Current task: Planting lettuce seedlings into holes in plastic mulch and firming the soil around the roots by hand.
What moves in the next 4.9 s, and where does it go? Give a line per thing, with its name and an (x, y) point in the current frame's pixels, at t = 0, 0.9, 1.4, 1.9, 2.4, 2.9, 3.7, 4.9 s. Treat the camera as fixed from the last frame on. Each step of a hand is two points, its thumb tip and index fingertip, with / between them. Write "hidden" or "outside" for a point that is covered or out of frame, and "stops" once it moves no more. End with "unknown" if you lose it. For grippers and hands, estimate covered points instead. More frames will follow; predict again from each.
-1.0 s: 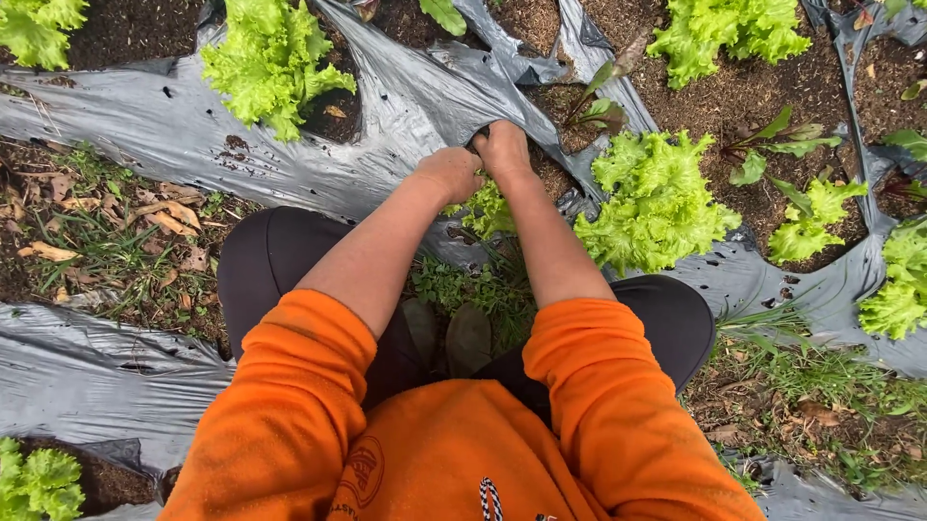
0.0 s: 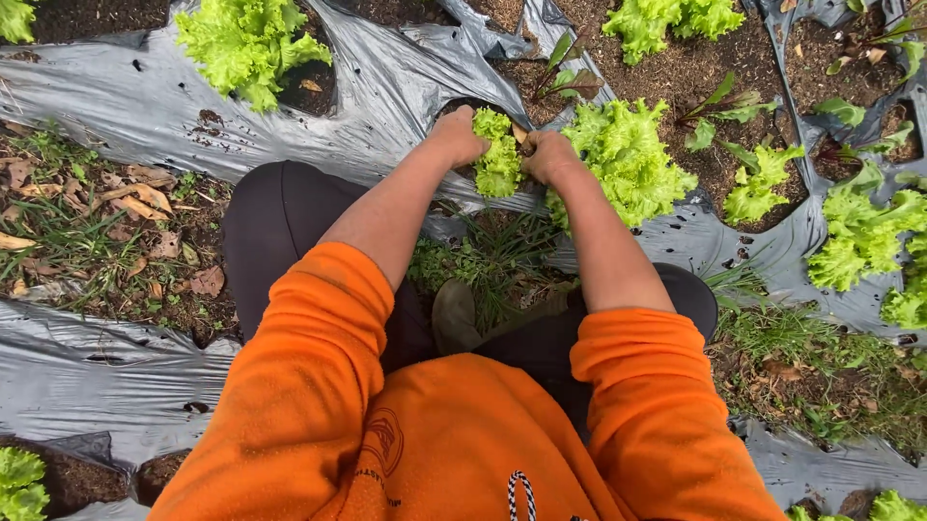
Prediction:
left hand: (490, 150)/(469, 124) (484, 73)/(482, 75) (470, 55)/(474, 48) (474, 54)/(483, 30) (470, 69)/(461, 44) outside outside outside
right hand: (520, 166)/(523, 159) (540, 114)/(546, 116) (568, 115)/(578, 96) (574, 141)/(575, 137) (530, 154)/(528, 149) (518, 150)/(510, 151) outside outside

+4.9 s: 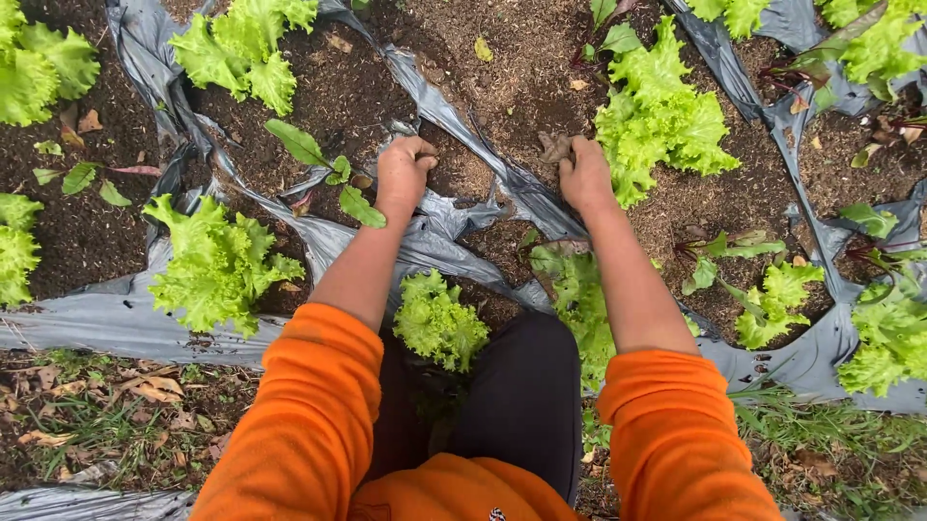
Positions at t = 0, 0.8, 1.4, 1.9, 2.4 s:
dry grey-brown leaf: (556, 148) (479, 14) (475, 6) outside (496, 83)
left hand: (434, 159)/(436, 155) (443, 103)/(442, 91) outside (402, 35)/(420, 26) (445, 75)/(448, 63)
right hand: (564, 168)/(556, 160) (490, 24)/(485, 13) outside (465, 16)/(459, 2) (501, 93)/(505, 68)

